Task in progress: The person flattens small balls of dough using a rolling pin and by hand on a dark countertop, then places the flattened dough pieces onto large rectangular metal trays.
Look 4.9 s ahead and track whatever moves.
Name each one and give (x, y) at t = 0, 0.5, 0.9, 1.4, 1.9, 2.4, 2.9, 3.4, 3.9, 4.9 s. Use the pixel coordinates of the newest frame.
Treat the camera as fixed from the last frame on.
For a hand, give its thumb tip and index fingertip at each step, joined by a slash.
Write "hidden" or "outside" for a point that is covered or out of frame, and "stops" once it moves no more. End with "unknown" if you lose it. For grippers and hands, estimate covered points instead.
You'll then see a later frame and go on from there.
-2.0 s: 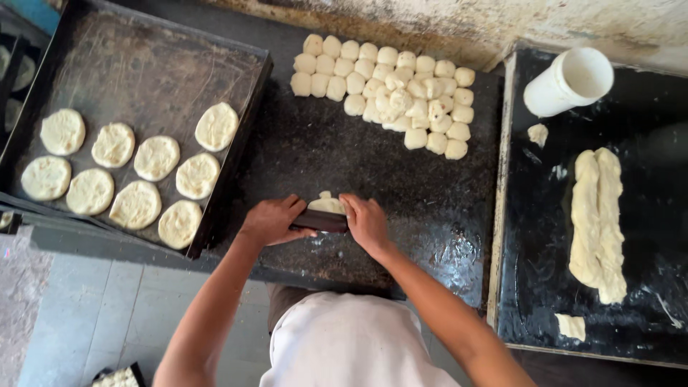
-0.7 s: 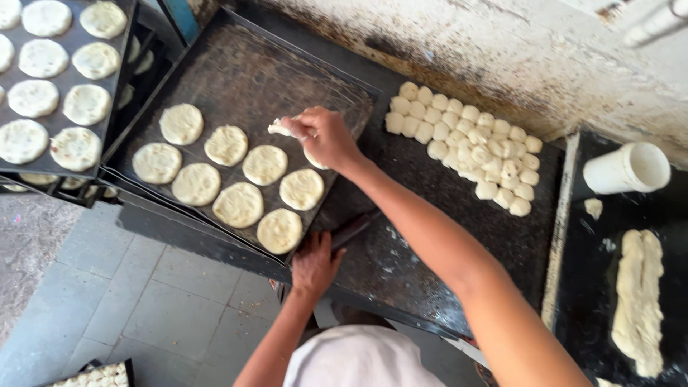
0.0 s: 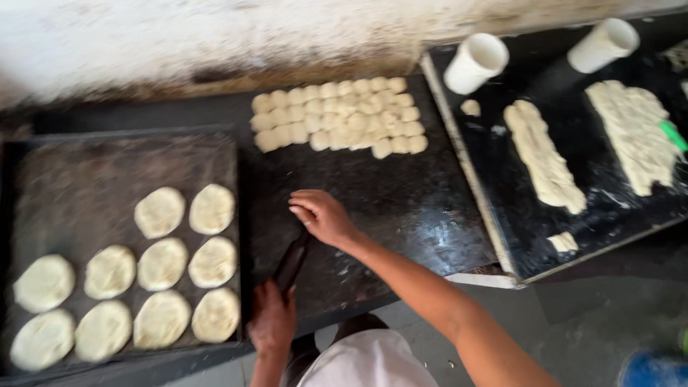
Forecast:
dark wooden rolling pin: (289, 264) (296, 262) (294, 268) (293, 272) (296, 267) (345, 250) (298, 265) (288, 267) (296, 271) (302, 266)
small dough piece: hidden (356, 103) (354, 234) (337, 248) (338, 236) (342, 249) (334, 246) (237, 251) (113, 221) (113, 221)
small dough piece: (382, 148) (382, 148) (382, 148) (382, 148) (382, 148) (382, 148) (382, 148) (382, 148) (382, 148) (367, 184)
left hand: (292, 291)/(269, 285) (302, 286)/(274, 285) (303, 288)/(276, 290) (300, 290)/(272, 292) (311, 289)/(281, 288) (340, 258)/(313, 249) (308, 279)/(283, 279) (297, 283)/(275, 289) (299, 288)/(276, 279) (309, 281)/(279, 280)
right hand: (293, 212)/(292, 203) (372, 112)/(366, 98) (369, 238)/(363, 214) (353, 252)/(339, 234) (352, 291)/(340, 243) (344, 205)/(340, 200) (340, 230)/(339, 213) (207, 239)/(221, 243) (81, 215)/(103, 206) (386, 188)/(378, 179)

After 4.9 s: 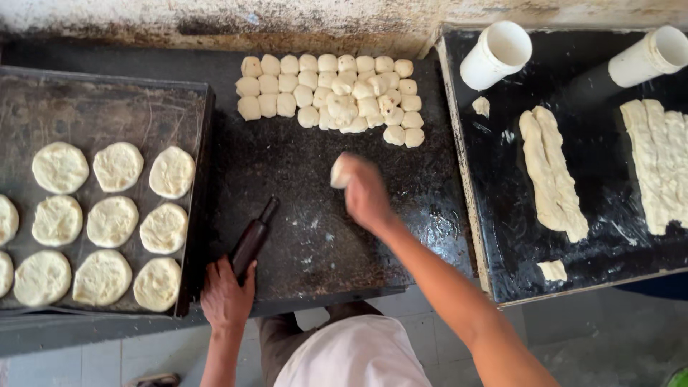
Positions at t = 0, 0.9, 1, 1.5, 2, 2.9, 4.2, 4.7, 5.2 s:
dark wooden rolling pin: (249, 244) (259, 252) (257, 225) (291, 207) (241, 230) (255, 244) (255, 235) (258, 235) (301, 207)
small dough piece: (342, 171) (314, 246) (306, 226) (302, 229) (303, 237) outside outside stops
small dough piece: (394, 135) (394, 135) (394, 135) (394, 135) (394, 135) (394, 135) (314, 182) (315, 232) (309, 227)
left hand: (253, 260)/(223, 254) (263, 260)/(232, 256) (265, 244)/(238, 240) (292, 218)/(268, 208) (247, 243)/(221, 245) (265, 254)/(246, 238) (262, 251)/(232, 248) (263, 243)/(235, 241) (302, 222)/(274, 213)
right hand: (352, 180)/(345, 169) (295, 290)/(292, 237) (294, 263)/(294, 230) (302, 185)/(307, 186) (296, 232)/(292, 223) outside (324, 194)/(310, 185) (294, 276)/(295, 224) (316, 176)/(316, 175)

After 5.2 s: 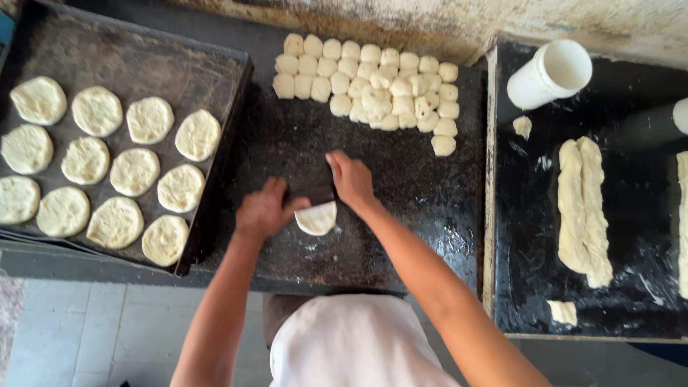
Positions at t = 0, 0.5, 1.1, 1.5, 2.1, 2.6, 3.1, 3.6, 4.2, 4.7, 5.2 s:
dark wooden rolling pin: (311, 195) (257, 198) (255, 201) (261, 203) (259, 211) (259, 208) (303, 227) (288, 232) (246, 207) stops
small dough piece: (316, 216) (310, 216) (210, 75) stops
small dough piece: (443, 145) (443, 145) (443, 145) (443, 145) (351, 201) (309, 215) (306, 218) (303, 213) (129, 70) (158, 61) (158, 61)
small dough piece: (340, 105) (340, 105) (340, 105) (340, 105) (340, 105) (340, 105) (340, 105) (340, 105) (340, 105) (340, 105) (318, 161)
left hand: (308, 209)/(284, 196) (259, 218)/(232, 209) (254, 223)/(233, 212) (259, 222)/(237, 216) (261, 226)/(233, 219) (262, 228)/(236, 219) (299, 237)/(276, 218) (288, 245)/(266, 228) (246, 222)/(221, 216) (251, 223)/(229, 216) (250, 220)/(222, 215)
right hand: (331, 168)/(332, 167) (305, 217)/(309, 207) (211, 54)/(217, 67) (280, 149)/(284, 138) (345, 222)/(353, 193) (305, 239)/(299, 201) (319, 186)/(317, 180) (327, 202)/(333, 187) (152, 71)/(147, 68) (195, 100)/(190, 85) (322, 168)/(311, 159)

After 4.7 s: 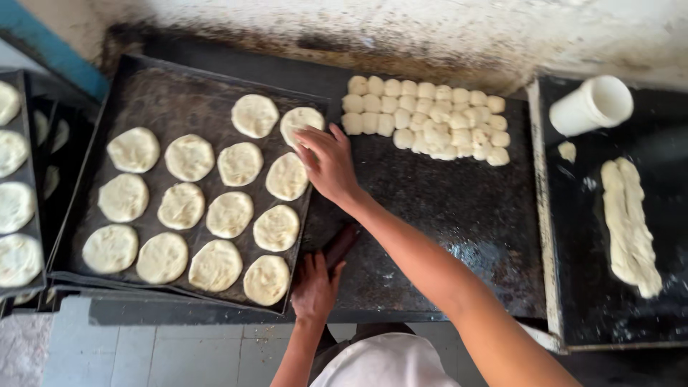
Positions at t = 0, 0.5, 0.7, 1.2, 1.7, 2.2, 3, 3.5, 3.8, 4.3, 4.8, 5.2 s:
dark wooden rolling pin: (340, 246) (342, 244) (342, 244) (345, 247) (394, 259) (365, 258) (337, 237) (342, 242) (344, 242) (341, 238) (347, 243) (381, 251)
small dough piece: (403, 139) (395, 199) (396, 240) (389, 249) (391, 254) (395, 249) (204, 102) (202, 110) stops
small dough piece: hidden hidden hidden hidden hidden hidden hidden (441, 134) (435, 131) (381, 211) (391, 253) (380, 253)
left hand: (343, 263)/(319, 256) (346, 260)/(318, 256) (347, 259)/(318, 256) (350, 266)/(323, 257) (389, 270)/(364, 255) (373, 274)/(350, 259) (339, 252)/(315, 242) (341, 258)/(318, 249) (346, 257)/(321, 250) (347, 256)/(321, 251) (351, 259)/(328, 252) (376, 260)/(352, 240)
right hand: (300, 148)/(295, 135) (413, 208)/(406, 200) (404, 258)/(410, 232) (392, 291)/(391, 240) (408, 217)/(404, 210) (414, 234)/(421, 215) (231, 99)/(212, 93) (432, 149)/(435, 129) (447, 139)/(441, 126) (401, 222)/(389, 209) (379, 295)/(384, 246) (396, 207)/(394, 207)

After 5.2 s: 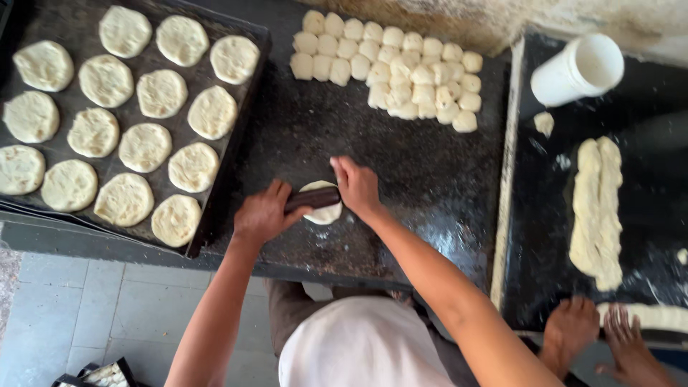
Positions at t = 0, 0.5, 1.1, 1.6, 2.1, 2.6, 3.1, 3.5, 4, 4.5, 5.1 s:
dark wooden rolling pin: (314, 199) (260, 191) (268, 182) (261, 187) (261, 206) (273, 207) (262, 205) (254, 206) (267, 198) (279, 205) (275, 190)
large dark metal tray: (116, 110) (116, 110) (116, 110) (116, 110) (133, 117) (130, 121) outside outside hidden hidden hidden
small dough piece: (161, 94) (161, 94) (161, 94) (161, 94) (161, 94) (166, 91) outside outside hidden hidden hidden
small dough piece: (105, 81) (105, 81) (105, 81) (105, 81) (105, 81) (113, 81) outside outside hidden hidden hidden
small dough piece: (44, 66) (44, 66) (44, 66) (44, 66) (44, 66) (42, 73) outside outside hidden hidden hidden
small dough piece: (234, 59) (234, 59) (234, 59) (234, 59) (234, 59) (241, 62) (65, 132) outside hidden hidden hidden
small dough piece: (182, 41) (182, 41) (182, 41) (182, 41) (182, 41) (191, 45) (1, 99) outside hidden hidden hidden
small dough piece: (125, 31) (125, 31) (125, 31) (125, 31) (125, 31) (138, 38) outside outside hidden hidden hidden
small dough piece: (320, 203) (314, 190) outside (43, 5) (43, 5) (76, 27) outside outside hidden hidden hidden
small dough piece: hidden hidden hidden hidden hidden hidden hidden hidden hidden (418, 87) (337, 157)
left hand: (307, 207)/(285, 185) (263, 208)/(239, 195) (266, 204)/(246, 189) (262, 232)/(262, 202) (169, 209)/(139, 224) (142, 217)/(103, 222) outside outside (48, 196)/(9, 173) (270, 231)/(259, 197) (273, 219)/(255, 191)
right hand: (334, 153)/(334, 154) (316, 187)/(316, 172) outside (220, 105)/(211, 95) (277, 203)/(281, 174) (291, 208)/(292, 179) (281, 209)/(285, 180) (264, 199)/(268, 169) (281, 190)/(292, 161) (415, 92)/(410, 77) (347, 164)/(336, 148)

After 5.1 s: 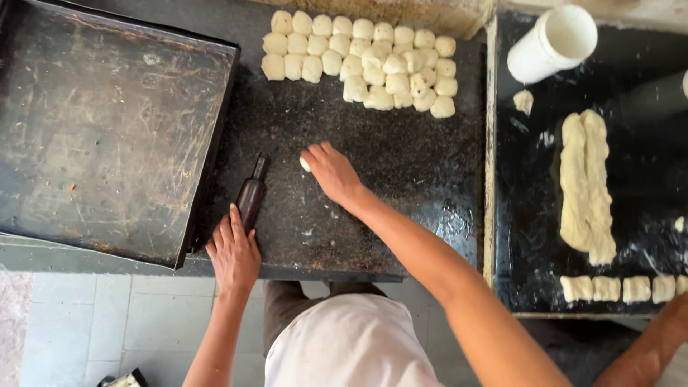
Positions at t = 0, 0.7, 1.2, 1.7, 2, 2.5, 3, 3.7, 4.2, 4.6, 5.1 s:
dark wooden rolling pin: (249, 201) (251, 200) (279, 176) (300, 157) (271, 201) (270, 198) (269, 195) (261, 203) (263, 201) (265, 191) (303, 166)
small dough piece: (307, 162) (304, 190) (309, 191) (308, 180) (305, 184) (179, 217) (165, 226) stops
small dough piece: hidden hidden hidden hidden hidden hidden hidden (369, 107) (321, 151) (321, 188) (313, 181)
left hand: (251, 229)/(229, 204) (254, 229)/(232, 204) (280, 190)/(260, 172) (298, 164)/(274, 160) (274, 218)/(250, 204) (247, 225)/(226, 213) (251, 222)/(240, 211) (263, 222)/(238, 210) (262, 221)/(237, 210) (268, 204)/(240, 194) (297, 171)/(270, 168)
right hand: (319, 168)/(306, 154) (319, 190)/(292, 182) (304, 165)/(300, 157) (325, 138)/(323, 132) (318, 173)/(322, 152) (171, 209)/(176, 209) (151, 235)/(152, 225) (380, 116)/(374, 103) (323, 163)/(317, 157) (290, 224)/(302, 174) (315, 132)/(314, 128)

